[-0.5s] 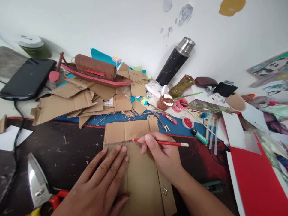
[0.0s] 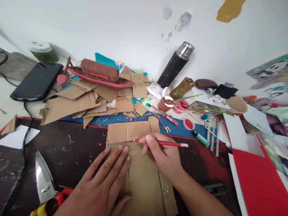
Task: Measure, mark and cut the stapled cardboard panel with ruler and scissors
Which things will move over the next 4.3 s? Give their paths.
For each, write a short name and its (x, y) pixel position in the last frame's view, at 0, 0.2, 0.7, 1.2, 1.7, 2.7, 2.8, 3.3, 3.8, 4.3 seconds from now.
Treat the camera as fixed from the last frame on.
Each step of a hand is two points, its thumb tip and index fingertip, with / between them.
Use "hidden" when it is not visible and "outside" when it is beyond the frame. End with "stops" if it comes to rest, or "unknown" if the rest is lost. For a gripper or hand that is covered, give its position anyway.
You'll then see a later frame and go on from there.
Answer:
red pencil: (161, 143) (160, 143) (156, 149) (151, 152) (147, 153) (149, 150) (150, 149) (155, 148) (159, 147) (157, 146)
left hand: (136, 194)/(137, 156) (135, 193)/(137, 156) (131, 187)/(136, 156) (132, 190)/(136, 157) (132, 187)/(136, 155) (132, 187)/(134, 158) (131, 186)/(134, 159) (132, 187)/(135, 158) (134, 192)/(136, 156) (133, 191)/(136, 158)
right hand: (147, 134)/(139, 146) (146, 135)/(139, 148) (138, 143)/(132, 149) (131, 150)/(125, 151) (130, 152)/(123, 153) (133, 148)/(126, 151) (135, 146)/(127, 149) (140, 141)/(134, 149) (145, 138)/(139, 149) (144, 138)/(138, 149)

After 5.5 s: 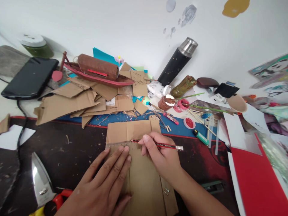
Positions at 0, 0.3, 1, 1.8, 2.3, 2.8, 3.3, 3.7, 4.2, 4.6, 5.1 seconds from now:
red pencil: (157, 145) (158, 143) (157, 144) (162, 144) (169, 139) (170, 139) (166, 138) stops
right hand: (144, 135)/(139, 147) (145, 134)/(139, 146) (144, 135)/(139, 147) (150, 133)/(143, 144) (158, 127)/(151, 139) (160, 126)/(152, 141) (157, 127)/(150, 141) (156, 127)/(150, 141) stops

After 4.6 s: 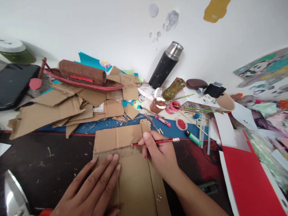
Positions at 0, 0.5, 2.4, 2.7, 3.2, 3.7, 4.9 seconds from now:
left hand: (124, 205)/(124, 168) (122, 203)/(124, 168) (118, 197)/(121, 165) (122, 202)/(125, 167) stops

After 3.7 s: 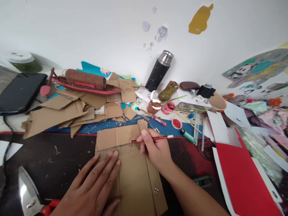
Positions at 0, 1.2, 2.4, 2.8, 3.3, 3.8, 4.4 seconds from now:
clear plastic ruler: (126, 148) (125, 149) (125, 151) (125, 151) (125, 142) (132, 142) (126, 139)
left hand: (124, 196)/(125, 161) (123, 195)/(123, 162) (119, 188)/(127, 163) (119, 189)/(125, 164) (122, 181)/(123, 151) (129, 181)/(129, 153) (122, 173)/(123, 148)
right hand: (141, 129)/(137, 143) (140, 129)/(137, 142) (145, 128)/(140, 140) (147, 128)/(140, 140) (149, 127)/(142, 139) (147, 127)/(140, 140) (147, 128)/(140, 141)

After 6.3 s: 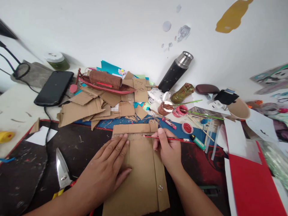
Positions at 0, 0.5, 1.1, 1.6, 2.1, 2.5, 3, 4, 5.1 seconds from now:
red pencil: (166, 138) (165, 139) (165, 139) (166, 137) (166, 137) (166, 134) (166, 134) (169, 133) (164, 132)
right hand: (159, 127)/(152, 138) (157, 128)/(151, 139) (157, 128)/(151, 138) (160, 126)/(152, 137) (160, 126)/(152, 137) (160, 123)/(152, 134) (159, 122)/(152, 133) (163, 121)/(154, 131) (157, 121)/(149, 132)

